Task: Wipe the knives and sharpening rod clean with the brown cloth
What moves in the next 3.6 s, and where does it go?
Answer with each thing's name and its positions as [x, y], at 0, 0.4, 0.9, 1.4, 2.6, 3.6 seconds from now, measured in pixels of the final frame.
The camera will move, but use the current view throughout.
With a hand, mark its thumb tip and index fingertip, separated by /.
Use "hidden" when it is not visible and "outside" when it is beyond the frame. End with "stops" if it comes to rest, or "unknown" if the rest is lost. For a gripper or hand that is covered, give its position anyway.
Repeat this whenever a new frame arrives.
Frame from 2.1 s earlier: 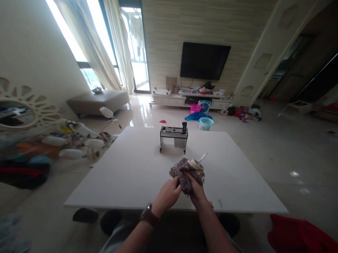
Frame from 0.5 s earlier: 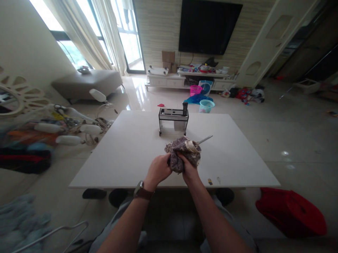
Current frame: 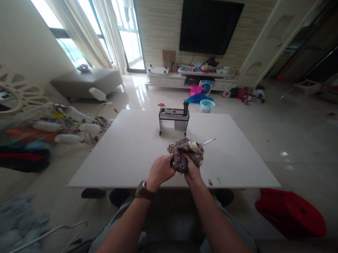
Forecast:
brown fluffy cloth: [185, 153] [188, 153] [208, 148] [196, 147] [218, 146] [197, 149]
black-handled sharpening rod: [203, 144] [206, 145] [182, 154] [181, 153] [186, 153] [181, 155]
left hand: [173, 165]/[175, 163] [175, 165]/[177, 164] [168, 160]/[166, 159] [173, 159]/[170, 163] [172, 159]/[170, 160] [177, 160]/[175, 161]
right hand: [182, 151]/[186, 149] [185, 151]/[189, 148] [205, 144]/[207, 141] [191, 148]/[194, 144] [214, 141]/[219, 138] [193, 148]/[198, 142]

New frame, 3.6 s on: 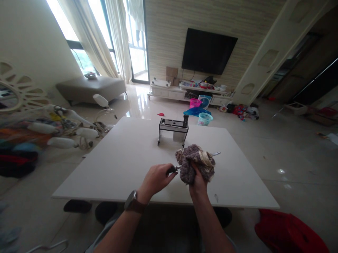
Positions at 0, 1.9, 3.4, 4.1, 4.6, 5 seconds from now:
brown fluffy cloth: [195, 162] hidden [203, 159] [189, 163] [216, 159] [191, 163]
black-handled sharpening rod: [179, 167] [189, 169] [185, 168] [205, 150] [188, 172] [206, 150]
left hand: [174, 173]/[172, 174] [178, 178]/[174, 183] [179, 179]/[174, 183] [181, 178]/[181, 181] [181, 181]/[174, 186] [179, 179]/[178, 182]

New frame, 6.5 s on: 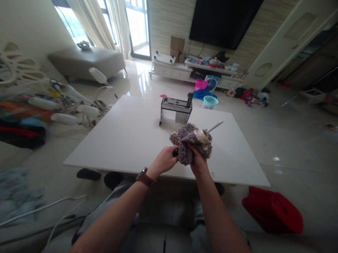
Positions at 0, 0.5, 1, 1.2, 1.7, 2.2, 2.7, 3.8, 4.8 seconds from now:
brown fluffy cloth: [191, 142] [191, 142] [209, 139] [220, 139] [193, 142] [188, 143] stops
black-handled sharpening rod: [210, 130] [211, 132] [184, 147] [183, 148] [180, 147] [207, 133] stops
left hand: [181, 156]/[180, 158] [179, 156]/[179, 158] [172, 154]/[171, 157] [169, 154]/[168, 157] [176, 154]/[174, 157] stops
right hand: [189, 142]/[193, 137] [187, 143]/[194, 136] [207, 137]/[210, 133] [219, 136]/[218, 133] [191, 141]/[193, 137] [184, 144]/[188, 139] stops

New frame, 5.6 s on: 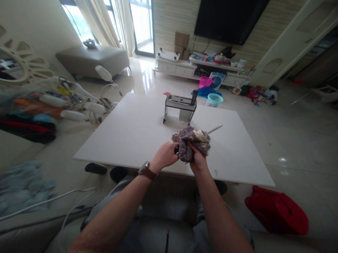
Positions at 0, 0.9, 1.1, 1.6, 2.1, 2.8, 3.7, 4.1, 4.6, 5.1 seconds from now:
brown fluffy cloth: [191, 142] [201, 139] [211, 138] [198, 140] [198, 140] [207, 138] [224, 137] [200, 139] [195, 141] [196, 140]
black-handled sharpening rod: [209, 133] [184, 146] [186, 143] [181, 145] [217, 132] [187, 142] [187, 144] [184, 141] [209, 126] [215, 129]
left hand: [180, 152]/[180, 154] [178, 150]/[178, 152] [174, 149]/[172, 151] [180, 149]/[177, 153] [180, 150]/[179, 153] [180, 151]/[177, 154] [175, 152]/[171, 156] [177, 148]/[177, 151] [184, 152]/[182, 155] [183, 152]/[182, 155]
right hand: [189, 141]/[192, 137] [198, 137]/[202, 132] [209, 135]/[213, 131] [194, 138]/[199, 134] [194, 139]/[202, 134] [202, 136]/[208, 132] [220, 133]/[227, 133] [195, 137]/[200, 135] [191, 140]/[198, 136] [194, 139]/[199, 135]

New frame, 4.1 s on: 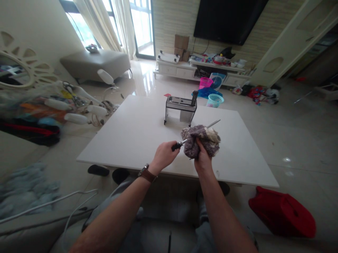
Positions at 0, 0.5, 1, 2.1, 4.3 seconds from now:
brown fluffy cloth: [201, 140] [195, 141] [197, 141] [219, 141] [226, 138]
black-handled sharpening rod: [184, 141] [209, 127] [215, 130] [190, 142] [194, 146]
left hand: [178, 148]/[178, 151] [184, 153]/[182, 156] [184, 152]/[183, 156] [181, 149]/[177, 153] [183, 151]/[178, 156]
right hand: [196, 138]/[200, 135] [191, 141]/[198, 136] [195, 140]/[199, 135] [217, 136]/[218, 134] [223, 135]/[225, 131]

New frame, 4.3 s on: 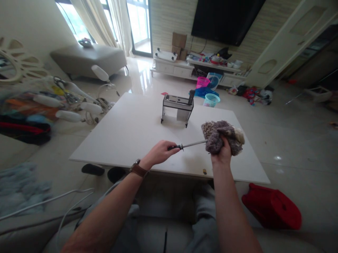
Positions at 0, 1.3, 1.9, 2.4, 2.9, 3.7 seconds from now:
brown fluffy cloth: [222, 137] [217, 138] [205, 138] [185, 139] [166, 144] [179, 140]
black-handled sharpening rod: [191, 145] [190, 143] [169, 115] [157, 115] [161, 109] [198, 125]
left hand: [180, 149]/[175, 155] [180, 150]/[178, 150] [173, 133]/[170, 140] [175, 135]/[170, 131] [167, 138]/[164, 135] [182, 147]/[181, 142]
right hand: [219, 134]/[222, 130] [215, 135]/[219, 132] [217, 135]/[206, 130] [186, 141]/[180, 138] [175, 144]/[175, 146] [183, 139]/[184, 141]

